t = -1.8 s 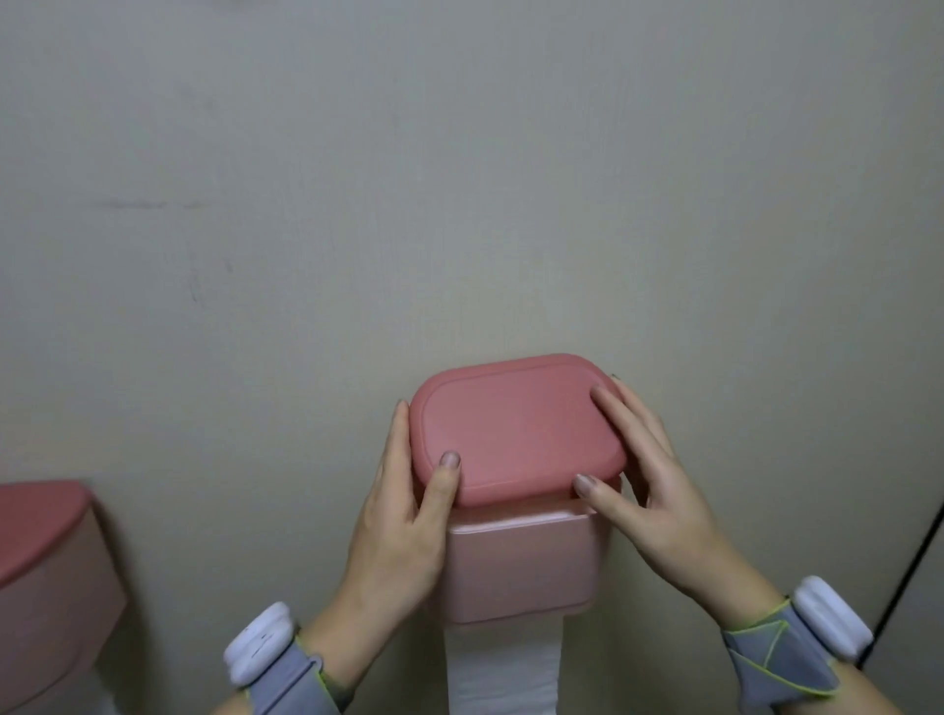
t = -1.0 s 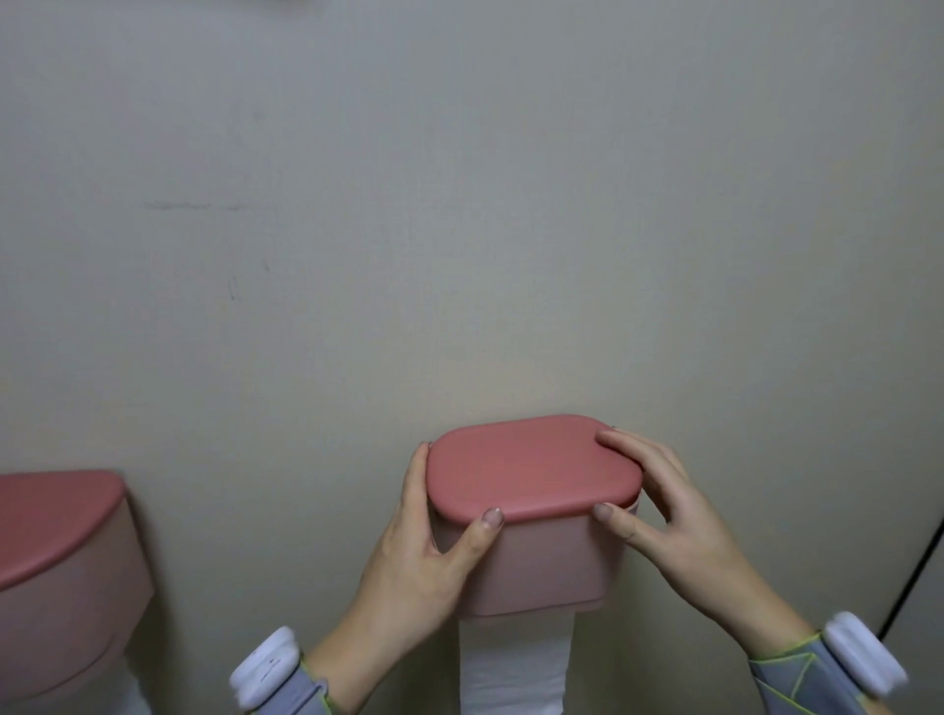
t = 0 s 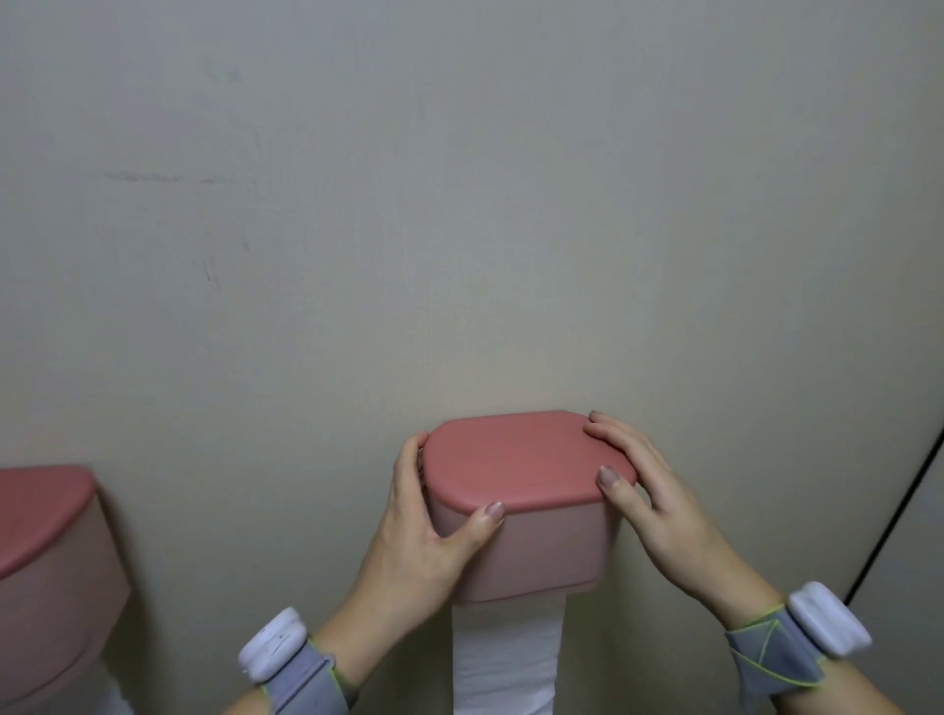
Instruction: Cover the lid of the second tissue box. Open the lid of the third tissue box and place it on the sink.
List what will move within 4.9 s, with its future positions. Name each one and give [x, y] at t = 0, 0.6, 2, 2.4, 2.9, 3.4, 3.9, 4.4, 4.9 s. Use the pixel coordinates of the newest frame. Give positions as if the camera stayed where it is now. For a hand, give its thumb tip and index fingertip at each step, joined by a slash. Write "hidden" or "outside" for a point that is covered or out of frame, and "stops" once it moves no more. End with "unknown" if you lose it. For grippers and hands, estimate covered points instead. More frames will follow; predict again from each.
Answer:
pink tissue box lid: [527, 460] [494, 462] stops
left hand: [499, 509]/[439, 430] [423, 611]/[428, 584] unknown
right hand: [597, 469]/[582, 431] [610, 655]/[622, 596] unknown

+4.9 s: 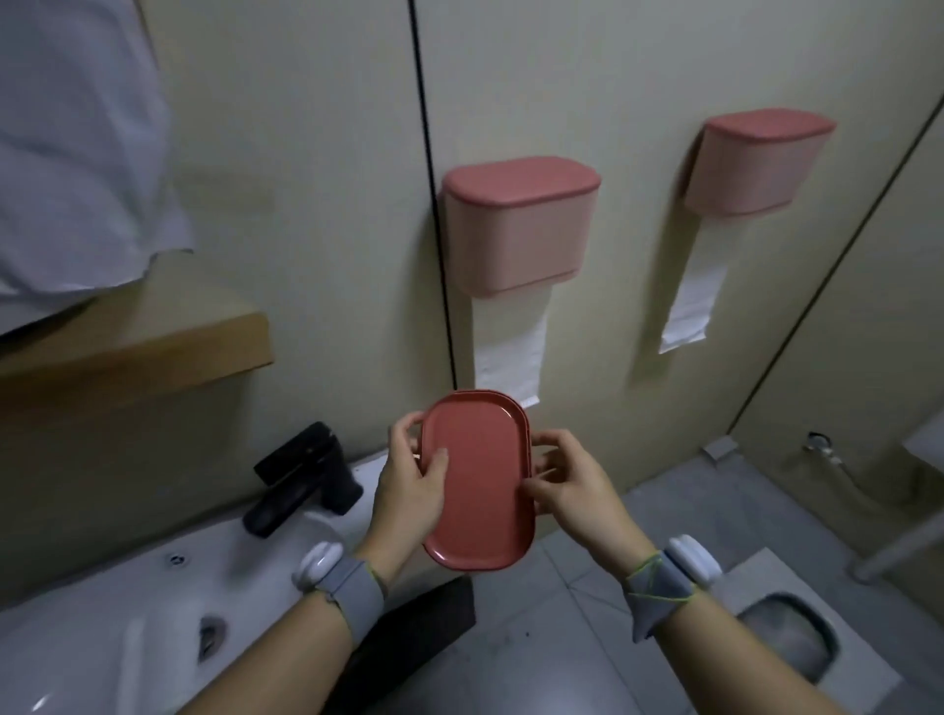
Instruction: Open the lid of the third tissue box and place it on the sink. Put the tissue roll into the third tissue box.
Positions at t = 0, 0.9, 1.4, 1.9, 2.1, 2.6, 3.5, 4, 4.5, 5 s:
pink tissue box lid: [476, 479] [405, 511] [403, 509] [400, 506] [400, 506] [400, 506] [400, 506] [400, 506] hidden hidden
thin white tissue roll: hidden [126, 675] [126, 675] [126, 675] [126, 675] [133, 665] [430, 572] [875, 675] outside outside
left hand: [445, 442]/[438, 409] [376, 525]/[375, 493] [359, 540]/[364, 512] [125, 688]/[127, 662] outside/[86, 702] [144, 681]/[129, 668] [401, 607]/[413, 544] [773, 591]/[790, 615] outside outside
right hand: [535, 488]/[528, 446] [437, 500]/[433, 476] [423, 493]/[421, 474] [227, 624]/[217, 602] [158, 699]/[147, 665] outside/[156, 694] [454, 571]/[453, 557] outside outside outside

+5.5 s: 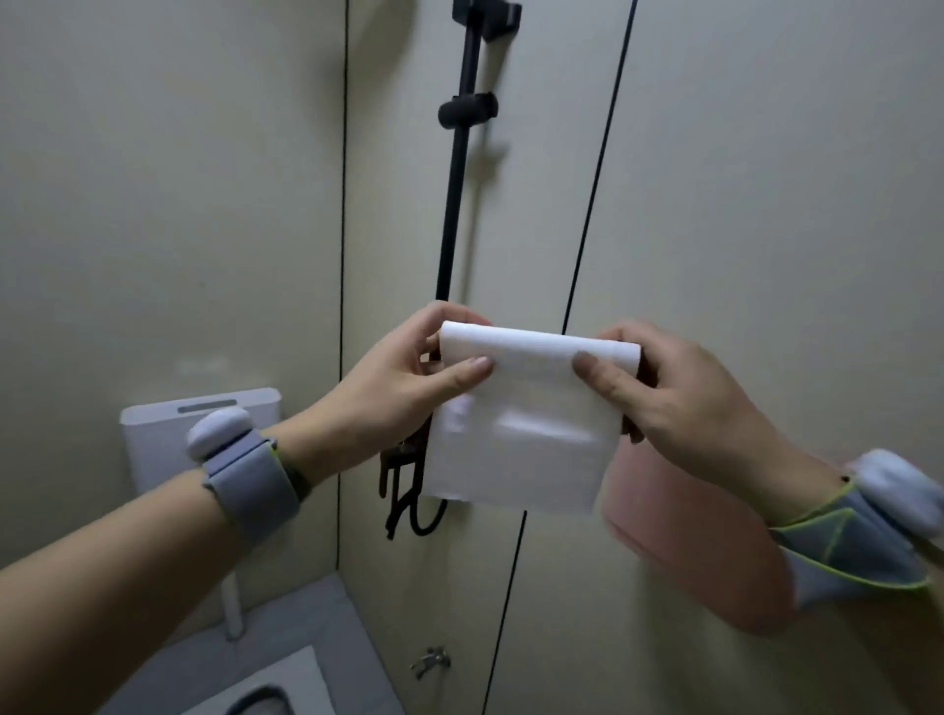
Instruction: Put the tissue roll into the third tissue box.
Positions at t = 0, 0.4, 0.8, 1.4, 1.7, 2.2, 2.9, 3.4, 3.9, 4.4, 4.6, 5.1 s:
thin white tissue roll: [538, 352] [556, 338] [551, 333] [563, 307] [670, 231] [844, 216] [773, 314] [770, 289] [801, 297] [807, 305] [816, 307] [815, 311]
left hand: [488, 361]/[487, 339] [509, 325]/[511, 332] [498, 323]/[498, 320] [512, 319]/[506, 310] [611, 271]/[594, 220] [724, 378]/[724, 366] [715, 302]/[710, 292] [719, 310]/[735, 276] [741, 290]/[754, 264] [747, 290]/[760, 269] stops
right hand: [572, 355]/[590, 376] [588, 366]/[580, 318] [585, 344]/[577, 310] [596, 338]/[595, 295] [695, 290]/[697, 272] [886, 260]/[887, 213] [807, 365]/[798, 300] [808, 302]/[797, 281] [779, 357]/[763, 352] [699, 438]/[678, 436] [687, 473]/[664, 469] [679, 518]/[651, 513]

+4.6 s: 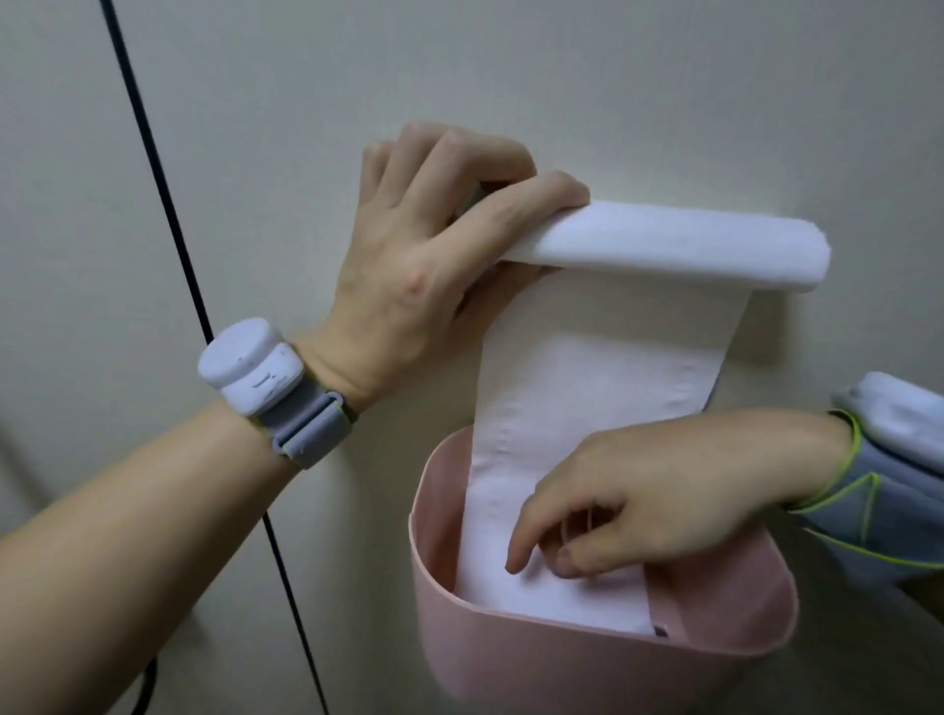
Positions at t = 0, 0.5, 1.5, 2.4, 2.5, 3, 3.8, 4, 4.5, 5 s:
thin white tissue roll: [661, 245] [665, 253] [663, 296] [657, 307] [656, 313] [608, 321] [636, 362] [589, 369] [576, 464] [589, 475]
left hand: [544, 225]/[552, 176] [544, 229]/[552, 177] [552, 262]/[568, 211] [555, 279]/[562, 234] [558, 283]/[565, 237] [545, 303]/[546, 271] [554, 368]/[548, 340] [526, 382]/[524, 352] [531, 479]/[535, 441] [536, 507]/[541, 451]
right hand: [541, 560]/[498, 554] [545, 616]/[495, 608] [576, 601]/[529, 586] [611, 591]/[581, 610] [599, 584]/[568, 595] [713, 391]/[670, 396] [675, 401]/[604, 348] [623, 400]/[570, 357] [598, 520]/[542, 440] [610, 519]/[557, 465]

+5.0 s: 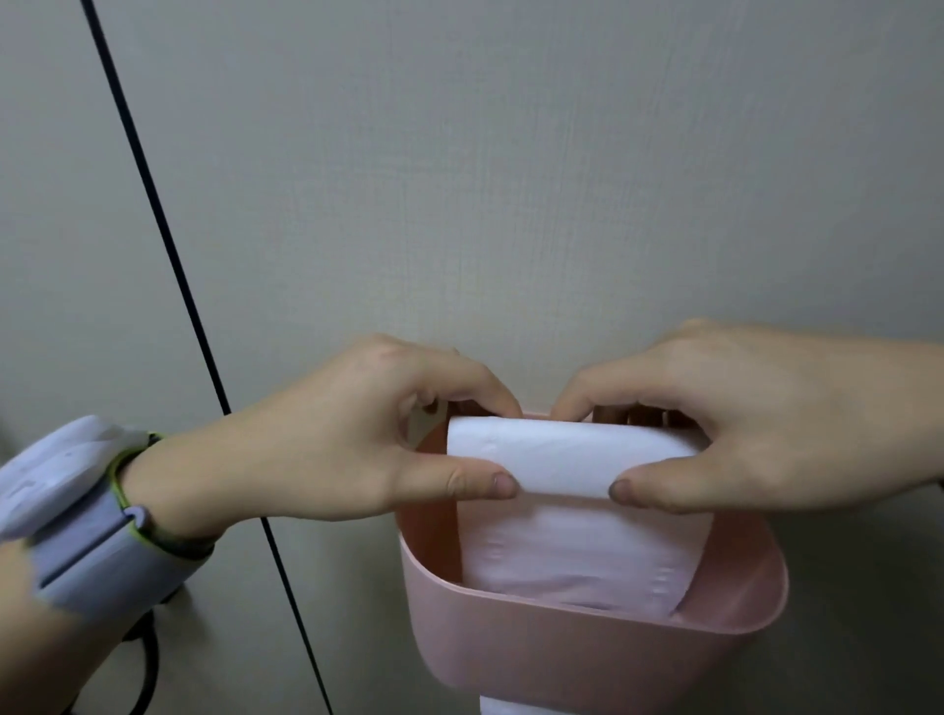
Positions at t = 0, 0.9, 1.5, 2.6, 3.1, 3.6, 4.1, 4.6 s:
thin white tissue roll: [572, 457] [536, 554] [517, 558] hidden hidden hidden hidden hidden
left hand: [518, 488]/[526, 434] [457, 415]/[410, 479] [429, 432]/[430, 480] unknown
right hand: [594, 500]/[540, 448] [553, 590]/[533, 545] [553, 562]/[511, 518] unknown

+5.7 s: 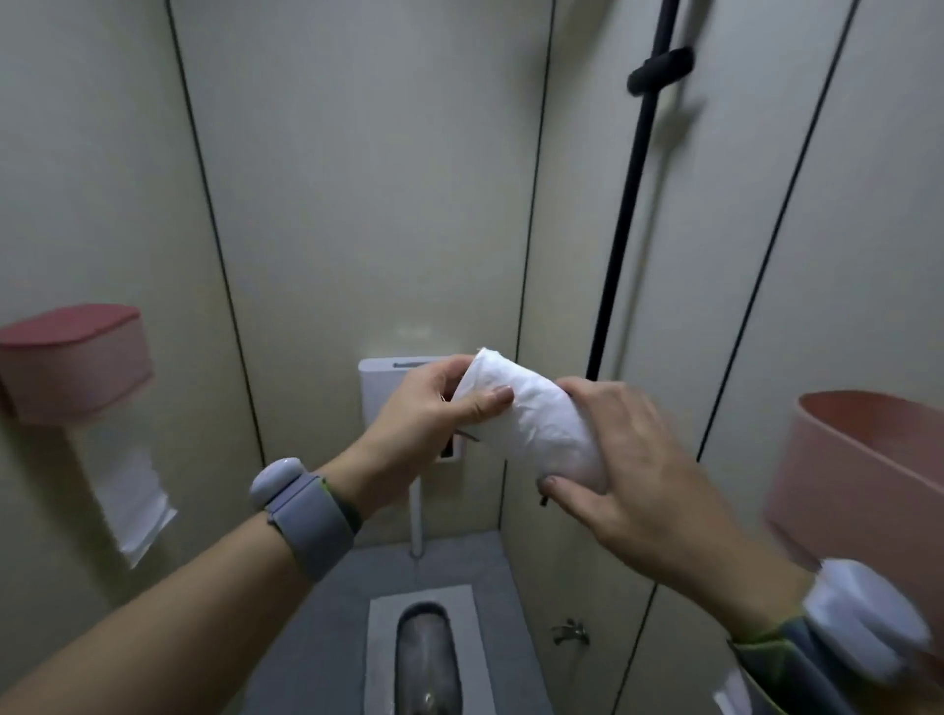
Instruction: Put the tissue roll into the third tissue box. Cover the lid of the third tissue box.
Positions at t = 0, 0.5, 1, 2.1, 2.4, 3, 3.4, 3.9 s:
thick white tissue roll: [531, 420] [897, 362] [886, 452] outside hidden hidden hidden hidden
left hand: [501, 402]/[503, 390] [865, 297]/[850, 334] [813, 399]/[841, 387] [692, 416]/[709, 407] [404, 548]/[414, 533] outside unknown
right hand: [537, 492]/[548, 396] [893, 432]/[936, 337] [880, 475]/[905, 442] [844, 427]/[801, 406] [472, 586]/[447, 539] outside outside outside

